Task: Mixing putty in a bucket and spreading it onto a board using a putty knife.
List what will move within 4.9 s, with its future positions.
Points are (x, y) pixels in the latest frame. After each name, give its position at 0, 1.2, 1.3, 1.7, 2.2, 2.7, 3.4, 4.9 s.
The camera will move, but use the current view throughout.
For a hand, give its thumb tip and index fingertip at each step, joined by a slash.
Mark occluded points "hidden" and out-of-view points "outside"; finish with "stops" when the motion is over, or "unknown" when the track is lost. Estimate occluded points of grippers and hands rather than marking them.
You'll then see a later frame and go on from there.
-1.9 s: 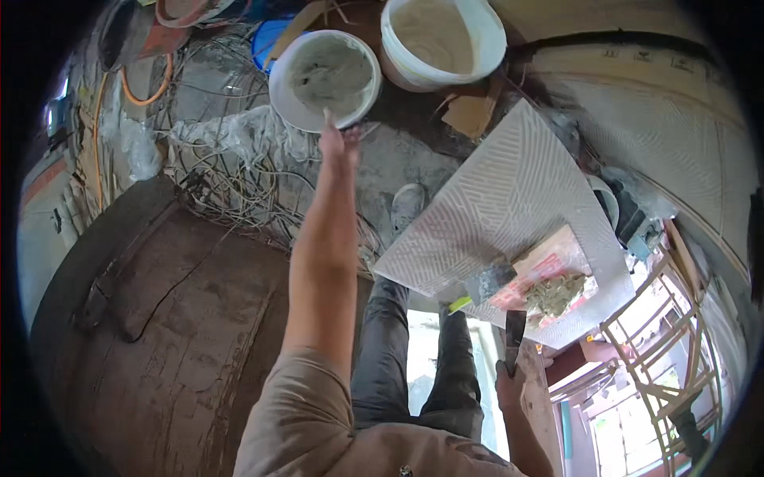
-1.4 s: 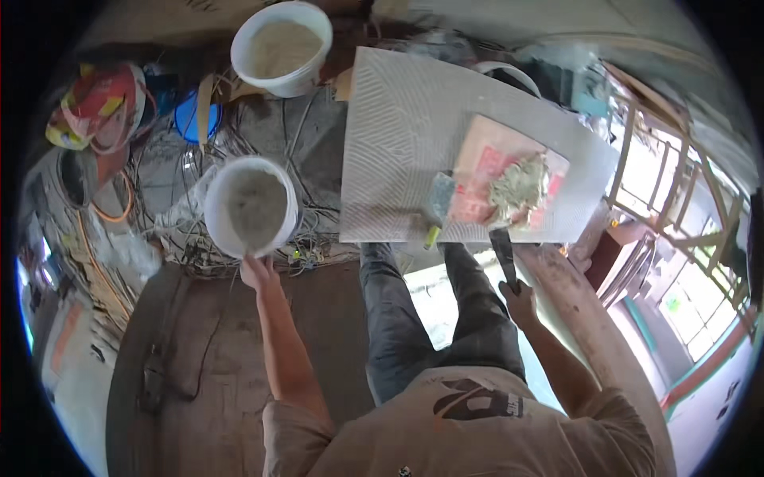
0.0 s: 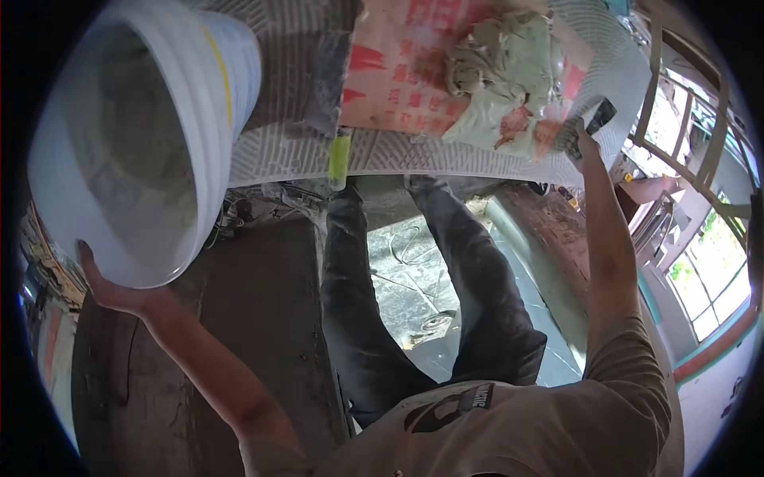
white putty bucket with blue and yellow label: (143, 137) (158, 71) (133, 82) (146, 121) (234, 189) (279, 221) (335, 179) (329, 206)
wide trowel with green handle: (333, 113) (333, 113) (333, 113) (333, 113) (341, 142) (452, 118) hidden (273, 159)
narrow black putty knife: (593, 124) (598, 98) (594, 98) (598, 124) (590, 128) stops
left hand: (114, 239)/(88, 238) (70, 205)/(69, 167) (80, 219)/(74, 183) (138, 255)/(121, 231) (212, 306)/(170, 283) (247, 312)/(190, 301) (328, 258)/(214, 240) (289, 312)/(228, 293)
right hand: (577, 118)/(573, 131) (587, 108)/(580, 112) (583, 109)/(574, 114) (581, 128)/(580, 120) (341, 114)/(352, 98) (457, 109)/(436, 108) (433, 168)/(406, 132) (304, 164)/(306, 133)

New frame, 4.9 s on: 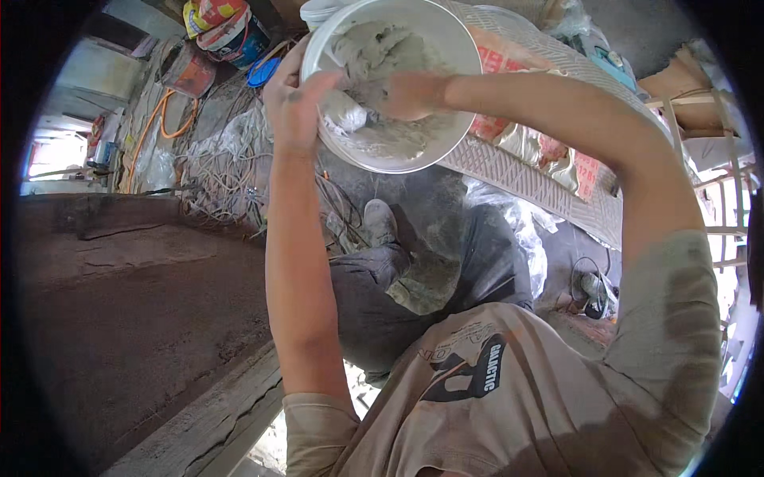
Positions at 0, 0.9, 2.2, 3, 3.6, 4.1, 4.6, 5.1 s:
white putty bucket with blue and yellow label: (392, 83) (376, 71) (378, 56) (324, 69) (394, 55) (383, 48) (398, 47) (431, 61)
wide trowel with green handle: (364, 95) (401, 83) (612, 118) (597, 140) (616, 108) (604, 117) (607, 101) (416, 16)
left hand: (331, 75)/(319, 39) (315, 48)/(304, 36) (324, 18)/(312, 17) (252, 76)/(257, 67) (330, 27)/(324, 22) (312, 13)/(314, 15) outside/(341, 2) (415, 7)/outside
right hand: (381, 111)/(390, 104) (413, 81)/(418, 100) (605, 163)/(611, 165) (587, 158)/(579, 169) (610, 142)/(616, 148) (608, 139)/(618, 139) (606, 125)/(613, 130) (455, 30)/(453, 24)

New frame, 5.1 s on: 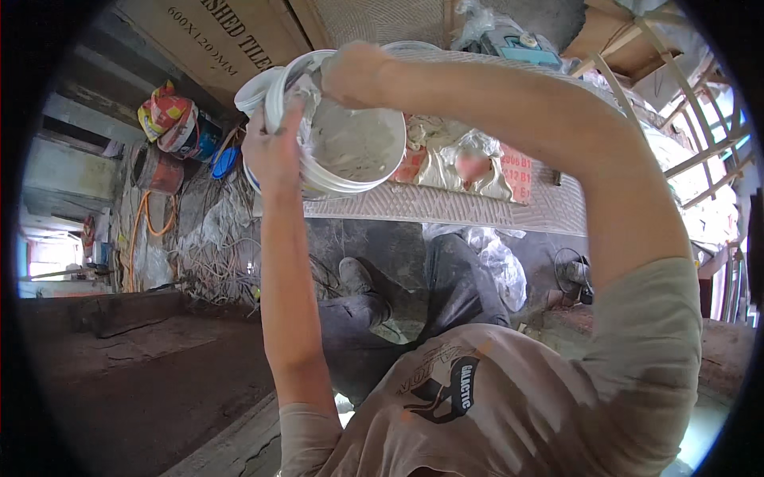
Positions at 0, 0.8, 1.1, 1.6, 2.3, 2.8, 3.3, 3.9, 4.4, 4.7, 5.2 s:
white putty bucket with blue and yellow label: (334, 129) (343, 149) (345, 152) (328, 141) (267, 149) (260, 158) stops
wide trowel with green handle: (307, 95) (327, 134) (336, 149) (351, 153) (460, 35) (490, 117) (476, 148) (472, 143) (478, 148) (480, 151) (465, 158)
narrow black putty knife: (557, 178) (557, 178) (557, 178) (557, 178) (557, 178) (557, 178) (557, 178) (579, 171) (517, 173) (509, 129) (523, 155)
left hand: (288, 100)/(279, 93) (308, 134)/(291, 107) (317, 139)/(296, 111) (287, 122)/(273, 105) (199, 164)/(210, 155) (194, 190)/(203, 181) (452, 175)/(462, 182) (455, 169)/(440, 166) (476, 177)/(461, 175) (472, 178)/(459, 176) (453, 182)/(440, 179)
right hand: (345, 92)/(344, 86) (365, 137)/(363, 136) (367, 153)/(373, 150) (352, 147)/(375, 155) (509, 75)/(507, 87) (510, 146)/(517, 147) (492, 159)/(491, 168) (568, 165)/(566, 172) (514, 185)/(512, 173) (508, 127)/(512, 124) (531, 161)/(529, 155)

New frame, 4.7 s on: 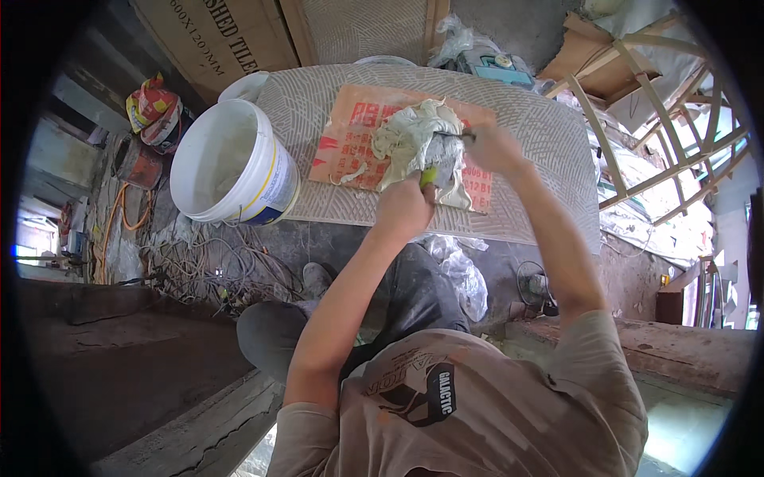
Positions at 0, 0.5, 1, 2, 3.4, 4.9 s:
wide trowel with green handle: (437, 161) (422, 167) (427, 163) (425, 167) (402, 158) (410, 129)
narrow black putty knife: (457, 136) (465, 160) (470, 145) (467, 124) (448, 171) (461, 151)
left hand: (428, 186)/(417, 185) (409, 189)/(398, 187) (413, 193)/(403, 188) (411, 198)/(402, 190) (370, 170)/(381, 171) (389, 137)/(380, 138)
right hand: (467, 139)/(471, 136) (485, 169)/(484, 164) (487, 153)/(483, 151) (474, 143)/(473, 137) (460, 198)/(459, 182) (484, 167)/(485, 163)

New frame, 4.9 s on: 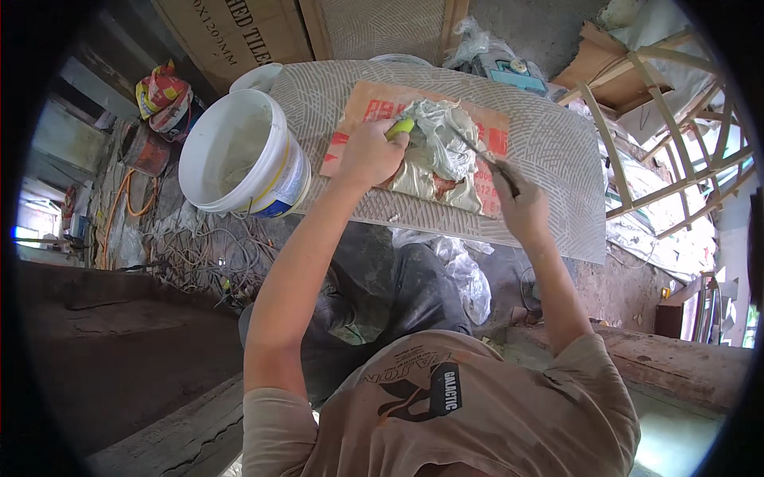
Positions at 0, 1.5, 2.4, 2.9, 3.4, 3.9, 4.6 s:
wide trowel with green handle: (427, 129) (391, 128) (390, 126) (389, 127) (389, 135) (380, 132) (375, 122)
narrow black putty knife: (480, 155) (469, 127) (430, 115) (424, 139) (457, 115) (414, 136) (451, 160)
left hand: (406, 136)/(397, 136) (356, 148)/(368, 154) (361, 148)/(375, 157) (363, 153)/(374, 157) (347, 162)/(358, 169) (351, 153)/(364, 160) (356, 146)/(366, 154)
right hand: (499, 172)/(499, 167) (482, 128)/(478, 139) (446, 133)/(458, 133) (441, 161)/(451, 158) (463, 121)/(467, 121) (437, 159)/(450, 160) (469, 177)/(476, 181)

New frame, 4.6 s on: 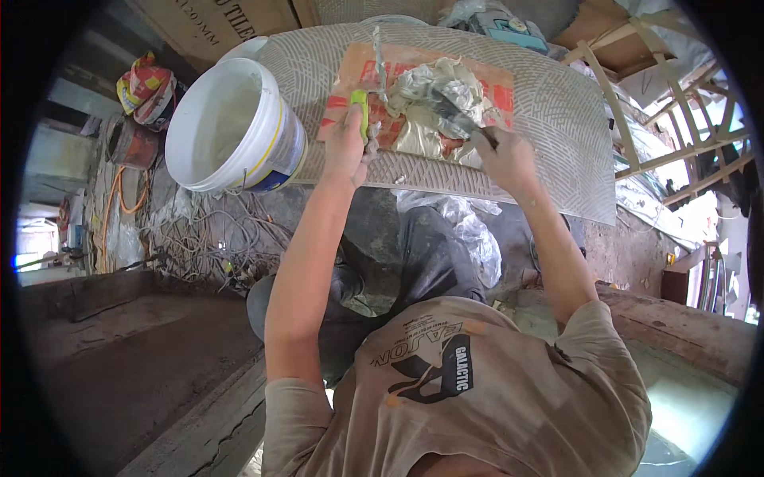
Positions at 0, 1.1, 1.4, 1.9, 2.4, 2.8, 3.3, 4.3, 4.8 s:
white putty bucket with blue and yellow label: (234, 126) (234, 126) (234, 126) (234, 126) (234, 126) (234, 126) (234, 126) (234, 126) (249, 118)
wide trowel with green handle: (375, 81) (390, 61) (386, 56) (395, 37) (352, 50) (371, 59) (432, 152) (434, 92) (350, 53)
narrow black putty knife: (460, 117) (417, 111) (412, 112) (421, 136) (505, 122) (522, 128) (516, 134) stops
left hand: (356, 107)/(367, 115) (382, 98)/(390, 104) (376, 101)/(386, 106) (381, 88)/(391, 98) (336, 89)/(351, 99) (352, 98)/(361, 109) (439, 201)/(416, 178) (160, 182)/(157, 179) (184, 148)/(187, 134)
right hand: (479, 135)/(486, 139) (447, 131)/(462, 135) (439, 134)/(445, 139) (434, 145)/(431, 140) (532, 137)/(534, 150) (548, 140)/(557, 140) (438, 176)/(437, 178) (464, 115)/(463, 124) (414, 74)/(410, 64)

